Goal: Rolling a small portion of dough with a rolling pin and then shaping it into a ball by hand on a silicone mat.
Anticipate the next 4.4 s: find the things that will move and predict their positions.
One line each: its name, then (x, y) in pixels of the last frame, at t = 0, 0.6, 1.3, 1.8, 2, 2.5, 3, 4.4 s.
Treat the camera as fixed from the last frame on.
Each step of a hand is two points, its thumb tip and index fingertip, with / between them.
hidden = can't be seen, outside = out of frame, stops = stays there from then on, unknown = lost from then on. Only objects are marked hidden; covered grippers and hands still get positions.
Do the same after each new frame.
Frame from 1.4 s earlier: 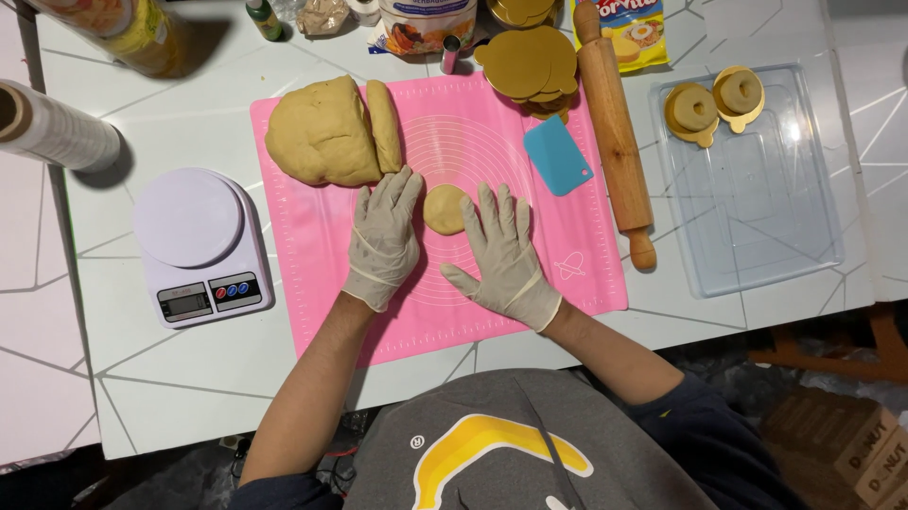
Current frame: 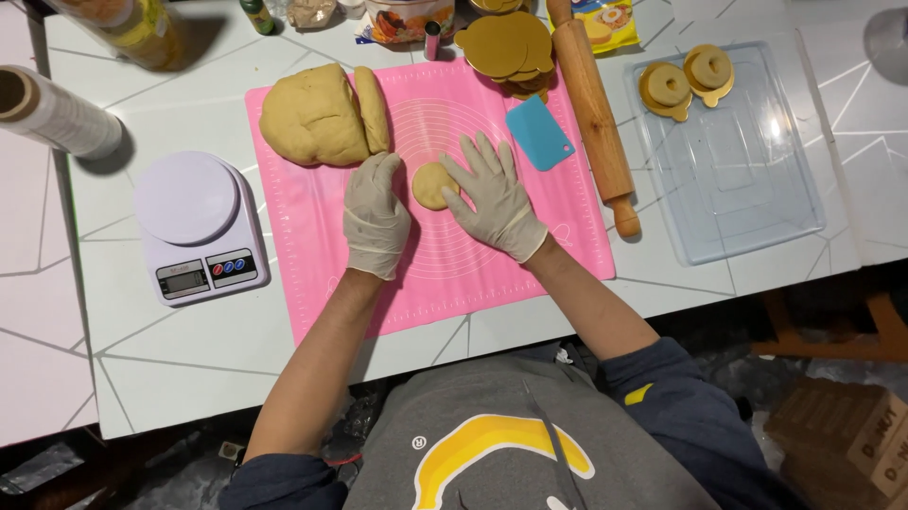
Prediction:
small round dough disc: (434, 186) (439, 183) (435, 179) (440, 177) (439, 175) (437, 176) (436, 174) (438, 167)
left hand: (382, 189)/(396, 153) (417, 198)/(425, 159) (415, 192)/(409, 151) (439, 206)/(438, 161) (444, 219)/(442, 170) (424, 224)/(417, 174) (394, 197)/(392, 155) (448, 208)/(436, 158)
right hand: (443, 191)/(439, 155) (453, 196)/(441, 155) (440, 201)/(434, 153) (444, 206)/(445, 158) (444, 208)/(447, 155) (440, 238)/(430, 186) (448, 237)/(437, 195) (445, 185)/(437, 141)

